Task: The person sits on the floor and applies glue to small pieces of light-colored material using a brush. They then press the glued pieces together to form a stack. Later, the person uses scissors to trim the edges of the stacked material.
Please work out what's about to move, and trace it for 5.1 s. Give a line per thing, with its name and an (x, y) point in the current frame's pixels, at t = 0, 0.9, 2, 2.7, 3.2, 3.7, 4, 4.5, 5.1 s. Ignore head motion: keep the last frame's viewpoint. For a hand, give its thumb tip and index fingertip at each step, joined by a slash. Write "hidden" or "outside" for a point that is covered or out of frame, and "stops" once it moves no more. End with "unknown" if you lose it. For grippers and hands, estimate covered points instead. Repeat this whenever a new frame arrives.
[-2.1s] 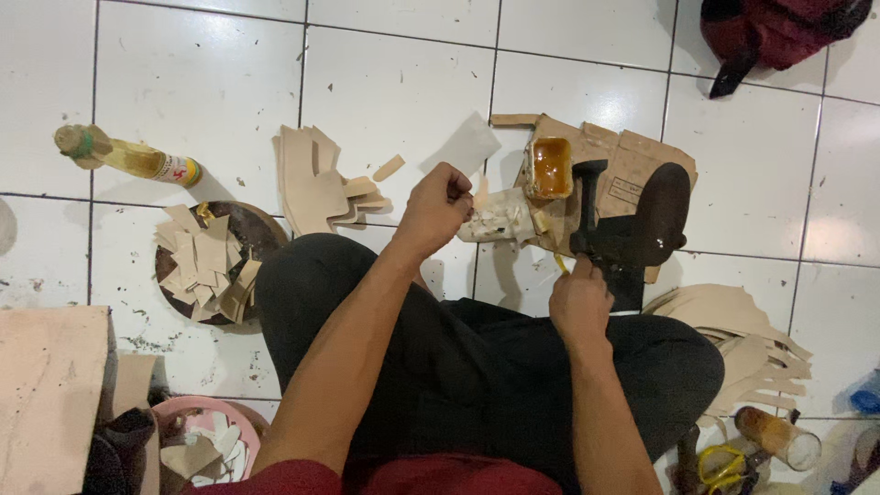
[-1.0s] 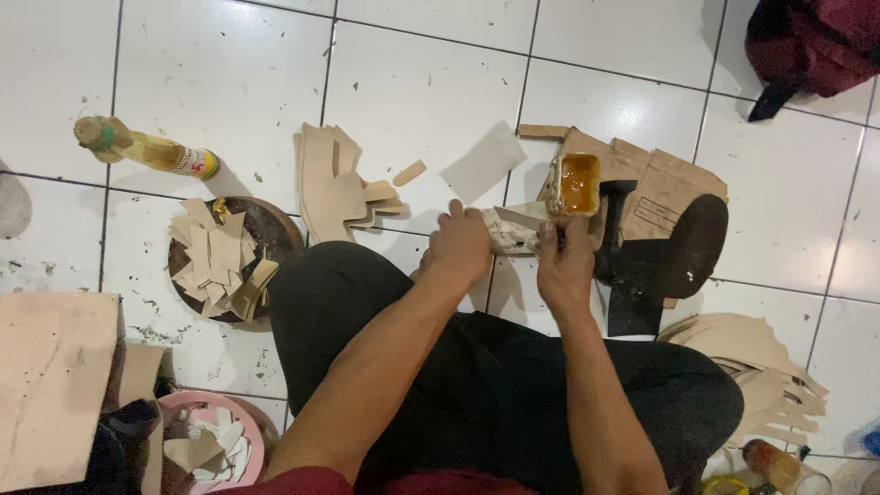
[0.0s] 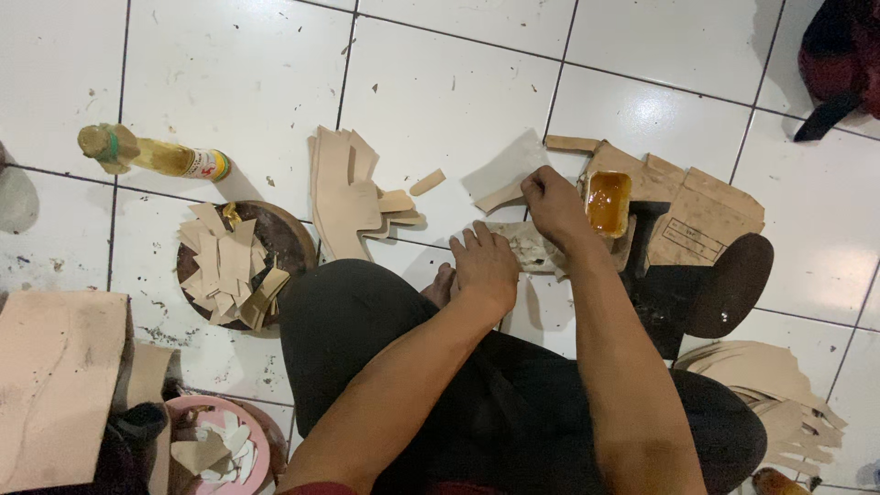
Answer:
left hand: (504, 270)/(490, 236) (486, 235)/(479, 209) (483, 260)/(492, 199) (479, 256)/(490, 203) (486, 258)/(485, 213) (485, 257)/(482, 224) (487, 251)/(483, 225) (493, 250)/(484, 208) (496, 330)/(502, 311)
right hand: (528, 182)/(526, 186) (527, 172)/(529, 178) (512, 180)/(540, 176) (530, 175)/(544, 182) (538, 323)/(541, 308) (551, 324)/(551, 312) (552, 337)/(550, 324) (543, 326)/(550, 322) (528, 326)/(537, 324)

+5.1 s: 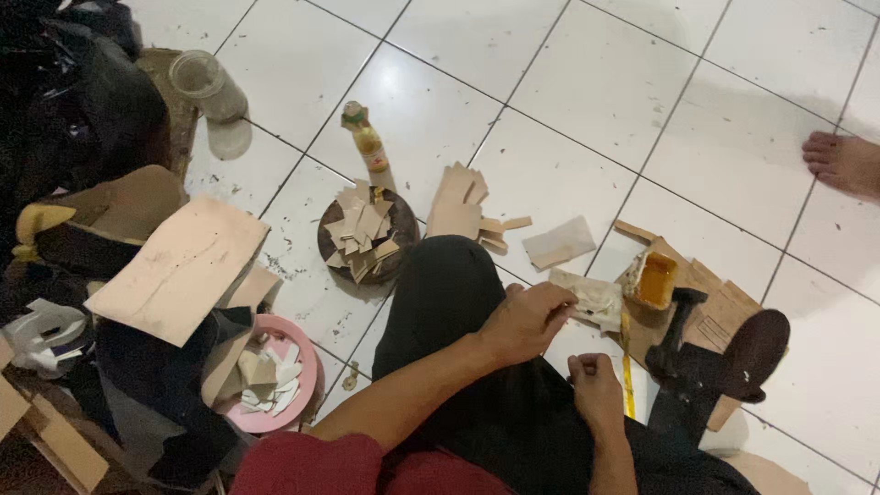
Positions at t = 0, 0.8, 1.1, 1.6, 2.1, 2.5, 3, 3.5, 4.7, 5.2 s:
yellow glue brush: (627, 368) (625, 345) (626, 354) (624, 344) (624, 345) (627, 351) (647, 352) (668, 305) (655, 298) (660, 302)
left hand: (568, 313)/(574, 304) (528, 274)/(514, 262) (538, 249)/(525, 240) (493, 183)/(495, 178) (463, 202)/(460, 196) (573, 264)/(573, 253) (553, 319)/(562, 304) (547, 299)/(550, 267) (638, 306)/(660, 251) (641, 318)/(663, 252)
right hand: (572, 359)/(579, 365) (615, 364)/(619, 358) (629, 360)/(636, 360) (612, 357)/(614, 354) (612, 354)/(610, 354) (626, 362)/(641, 356) (648, 362)/(654, 360) (671, 322)/(676, 319) (656, 309)/(657, 310) (660, 304)/(663, 305)

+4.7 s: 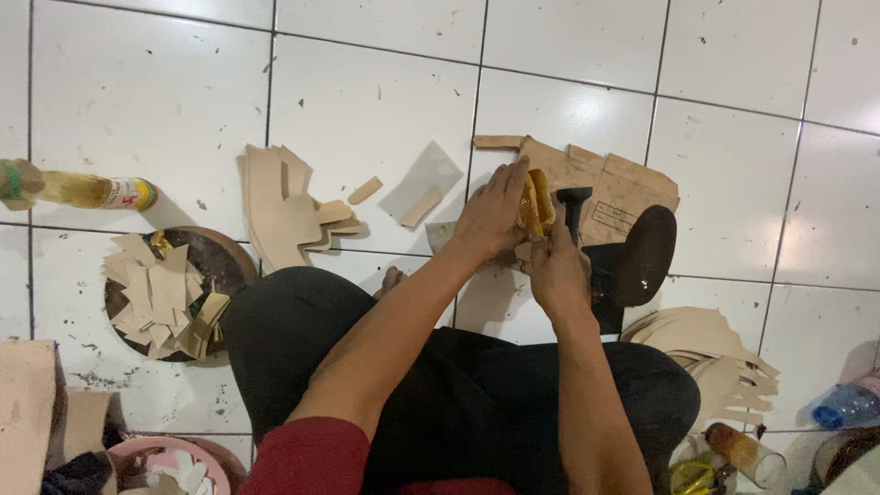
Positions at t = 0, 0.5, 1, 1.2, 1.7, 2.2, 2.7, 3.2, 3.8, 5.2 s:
yellow glue brush: (536, 213) (543, 217) (554, 249) (543, 266) (513, 274) (506, 281) (511, 272) (534, 256) (521, 265) (522, 263)
left hand: (522, 228)/(524, 160) (529, 241)/(527, 159) (488, 230)/(513, 162) (428, 178)/(435, 151) (400, 182)/(410, 170) (377, 152)/(380, 137) (276, 184)/(274, 174) (75, 309)/(70, 300) (148, 302)/(135, 296) (460, 246)/(460, 237)
right hand: (536, 240)/(539, 236) (538, 233)/(543, 229) (560, 281)/(562, 273) (552, 294)/(554, 287) (522, 308)/(516, 291) (513, 313)/(513, 303) (514, 302)/(515, 291) (530, 284)/(536, 275) (519, 295)/(524, 285) (522, 293)/(521, 282)

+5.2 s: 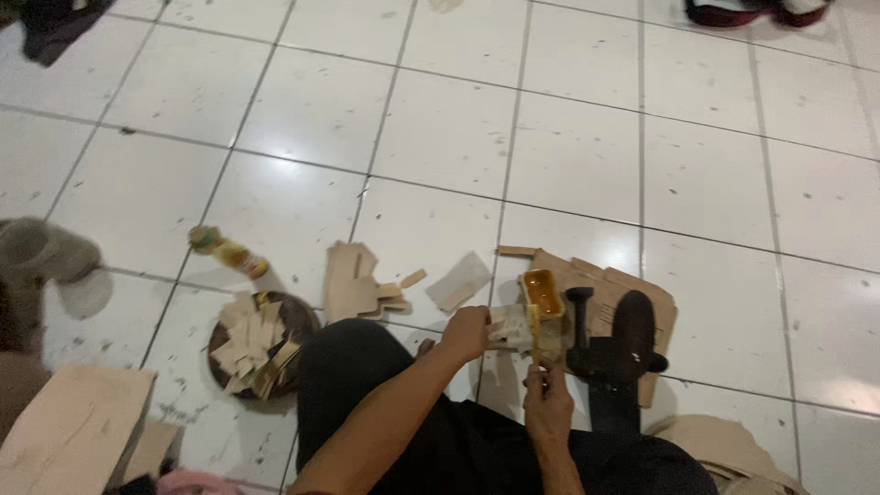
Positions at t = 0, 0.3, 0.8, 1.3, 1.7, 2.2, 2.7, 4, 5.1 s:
yellow glue brush: (535, 344) (530, 350) (521, 352) (529, 347) (518, 343) (514, 352) (502, 357) (495, 356) (531, 360)
right hand: (535, 369)/(535, 362) (531, 373)/(532, 361) (527, 374)/(525, 367) (533, 370)/(532, 364) (524, 364)/(525, 358) (520, 369)/(519, 363) (511, 379)/(510, 372) (507, 381)/(507, 375) (541, 381)/(543, 377)

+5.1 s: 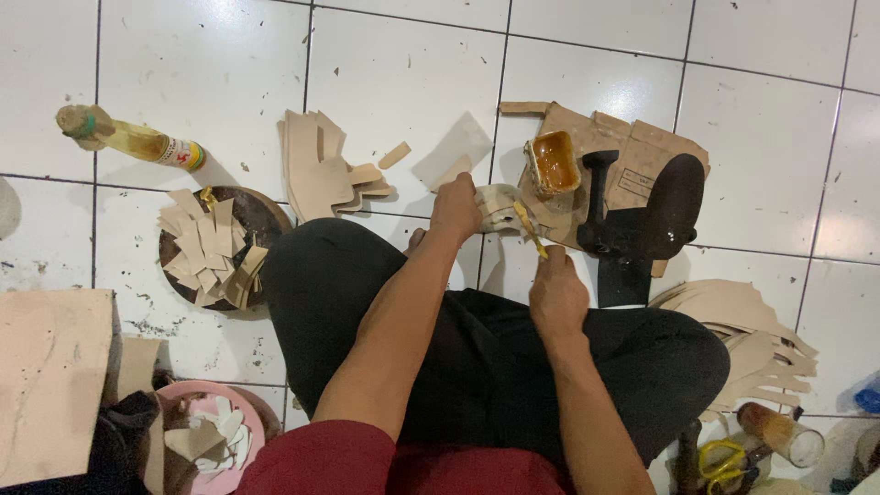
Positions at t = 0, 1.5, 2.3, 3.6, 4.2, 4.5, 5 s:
beige material strip: (492, 201) (503, 206) (510, 225) (433, 160) stops
left hand: (471, 205)/(469, 197) (487, 212)/(489, 198) (489, 221)/(484, 202) (475, 219)/(462, 200) (466, 205)/(452, 188) (455, 214)/(430, 172) (458, 221)/(425, 176)
right hand: (546, 262)/(548, 257) (546, 248)/(561, 236) (533, 232)/(535, 226) (454, 150)/(458, 152) (451, 153)/(455, 154) (453, 151)/(457, 153) (459, 145)/(466, 143)

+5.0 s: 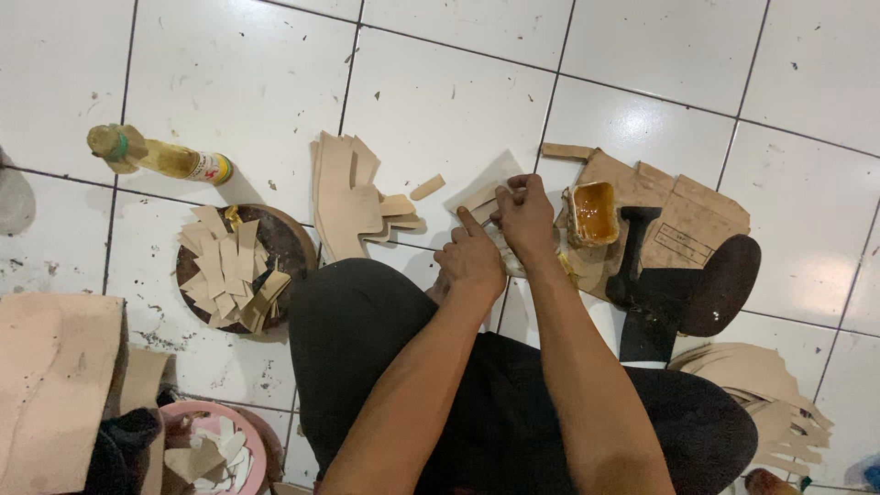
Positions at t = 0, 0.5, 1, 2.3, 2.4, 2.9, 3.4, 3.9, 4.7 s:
yellow glue brush: hidden hidden (580, 303) (576, 296) (577, 297) (573, 288) (579, 296) (609, 283) hidden
beige material strip: (477, 199) (477, 204) (476, 203) (477, 197) (480, 196) (468, 196) (459, 201) stops
translucent grey sheet: (488, 183) (488, 183) (488, 183) (487, 186) (490, 186) (476, 186) stops
glue-stained whitish pad: (514, 257) (514, 257) (514, 257) (514, 257) (514, 257) (514, 257) (534, 260) (533, 259) (534, 249)
left hand: (490, 261)/(460, 212) (490, 258)/(460, 213) (490, 260)/(462, 212) (489, 245)/(470, 214) (498, 247)/(481, 211) (492, 247)/(473, 208) (508, 274)/(508, 257) (505, 275)/(506, 256) (505, 262)/(505, 241)
right hand: (503, 188)/(509, 185) (498, 191)/(502, 191) (485, 194)/(498, 188) (575, 329)/(573, 323) (587, 330)/(589, 325) (582, 312)/(586, 306) (588, 316)/(592, 307) (611, 317)/(616, 303) (631, 274)/(623, 287)

